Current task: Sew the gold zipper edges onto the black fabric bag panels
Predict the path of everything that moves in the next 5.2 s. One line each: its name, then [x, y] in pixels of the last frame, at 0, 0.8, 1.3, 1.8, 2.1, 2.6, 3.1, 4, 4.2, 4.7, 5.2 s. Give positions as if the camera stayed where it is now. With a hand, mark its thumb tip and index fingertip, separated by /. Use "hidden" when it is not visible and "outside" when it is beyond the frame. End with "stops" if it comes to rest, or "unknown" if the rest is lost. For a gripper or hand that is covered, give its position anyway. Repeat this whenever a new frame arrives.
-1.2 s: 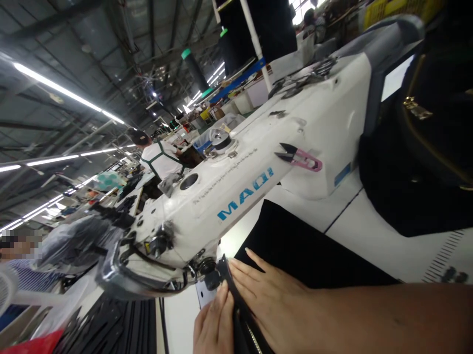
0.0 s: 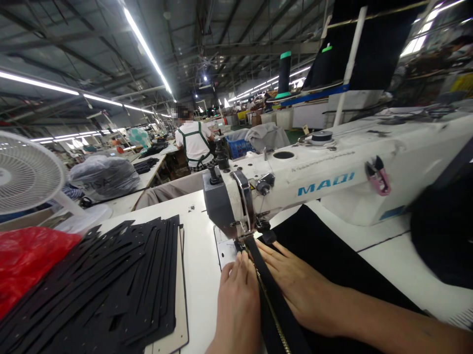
black fabric panel with gold zipper: [318, 280] [328, 312] [341, 315] [326, 324] [334, 316] [315, 281] [314, 283] [310, 289] [310, 284] [303, 278] [306, 284]
left hand: [247, 273]/[254, 259] outside/[260, 261] unknown
right hand: [265, 289]/[242, 258] [270, 287]/[251, 252] [300, 337]/[260, 265] [290, 345]/[259, 254] [274, 287]/[260, 263] [268, 286]/[243, 263] [266, 288]/[242, 265] [261, 279]/[240, 259] [257, 271]/[237, 258] [255, 265]/[242, 259] [252, 259]/[249, 261]

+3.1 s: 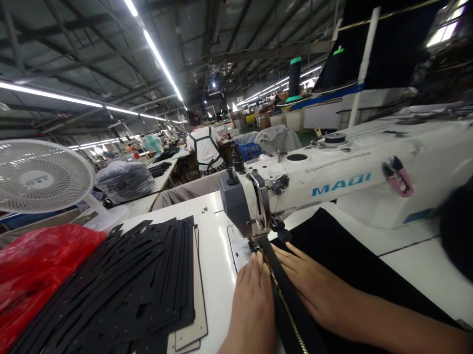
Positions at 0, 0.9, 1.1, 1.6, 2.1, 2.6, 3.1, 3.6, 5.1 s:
black fabric panel with gold zipper: [333, 283] [329, 289] [328, 284] [321, 278] [324, 284] [329, 286] [331, 293] [351, 294] [335, 266]
left hand: [261, 284]/[270, 265] [262, 276]/[275, 259] [261, 274]/[273, 258] [259, 282]/[272, 265] [259, 280]/[269, 268] [264, 277]/[271, 271] [263, 279]/[271, 273] [263, 292]/[274, 276] [264, 292]/[275, 278]
right hand: [282, 286]/[258, 263] [277, 277]/[255, 257] [274, 269]/[253, 256] [271, 264]/[258, 258] [268, 258]/[264, 260] [268, 250]/[269, 256] [267, 244]/[263, 247] outside [308, 334]/[290, 335]

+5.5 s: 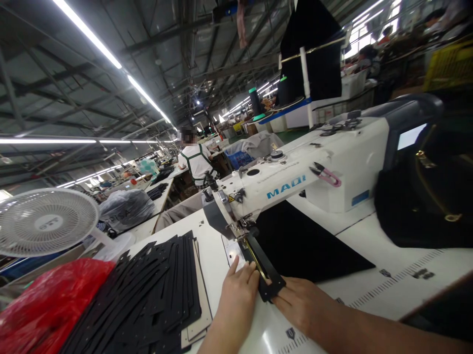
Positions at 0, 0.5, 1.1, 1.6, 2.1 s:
black fabric panel with gold zipper: [294, 246] [287, 235] [279, 222] stops
left hand: [253, 277]/[263, 274] [253, 265]/[258, 263] [241, 260]/[251, 259] [247, 259]/[253, 260] [245, 256]/[250, 258]
right hand: [276, 297]/[267, 303] [267, 277]/[262, 284] [256, 259]/[255, 268] [262, 258]/[251, 259] [257, 249]/[250, 254]

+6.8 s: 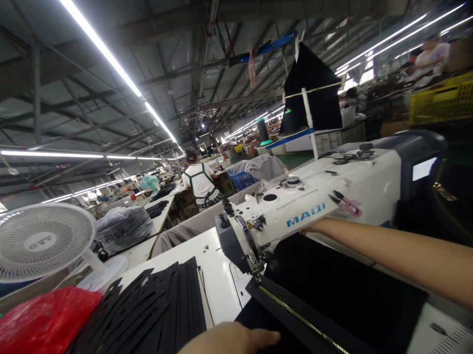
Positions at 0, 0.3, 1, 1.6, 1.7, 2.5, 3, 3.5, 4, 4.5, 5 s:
black fabric panel with gold zipper: [329, 300] [332, 306] [339, 318] [345, 337] [340, 332] [332, 328] [327, 323] [329, 318] [330, 315] [334, 321] outside

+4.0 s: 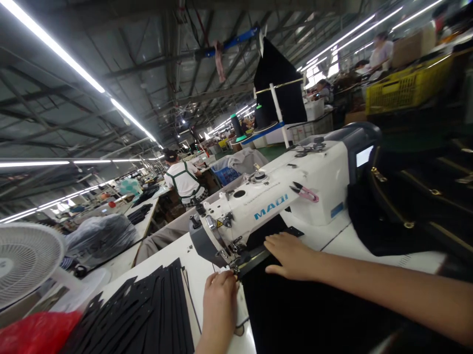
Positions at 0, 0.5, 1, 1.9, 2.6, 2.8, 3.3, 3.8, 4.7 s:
black fabric panel with gold zipper: [296, 295] [295, 301] [288, 332] outside [306, 293] [307, 297] [307, 303] [310, 316] [312, 309]
left hand: [232, 283]/[240, 283] [271, 325]/[283, 309] [283, 307]/[273, 297] [258, 288]/[261, 297] [241, 338]/[248, 352] unknown
right hand: [269, 277]/[266, 258] outside/[300, 337] unknown

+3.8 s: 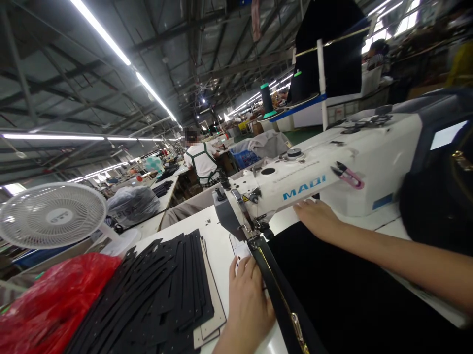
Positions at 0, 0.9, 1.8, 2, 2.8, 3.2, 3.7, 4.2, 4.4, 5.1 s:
black fabric panel with gold zipper: [329, 295] [334, 289] [323, 279] [324, 276] [325, 278] [325, 277] [320, 269] [308, 261] [306, 251] [293, 247]
left hand: [265, 292]/[267, 262] [263, 283]/[268, 260] [269, 309]/[277, 285] [269, 312]/[282, 288] [273, 328]/[282, 292] [274, 328]/[283, 293] [273, 316]/[283, 295] [267, 291]/[275, 275] [261, 281]/[271, 267] [250, 284]/[256, 284]
right hand: [301, 215]/[297, 215] [273, 265]/[259, 252] [322, 347]/[293, 337] [314, 341]/[295, 342] [312, 346]/[300, 345] [317, 352]/[301, 352] [290, 310]/[270, 279] [279, 283]/[263, 262] [275, 272]/[259, 253] [286, 231]/[286, 219]

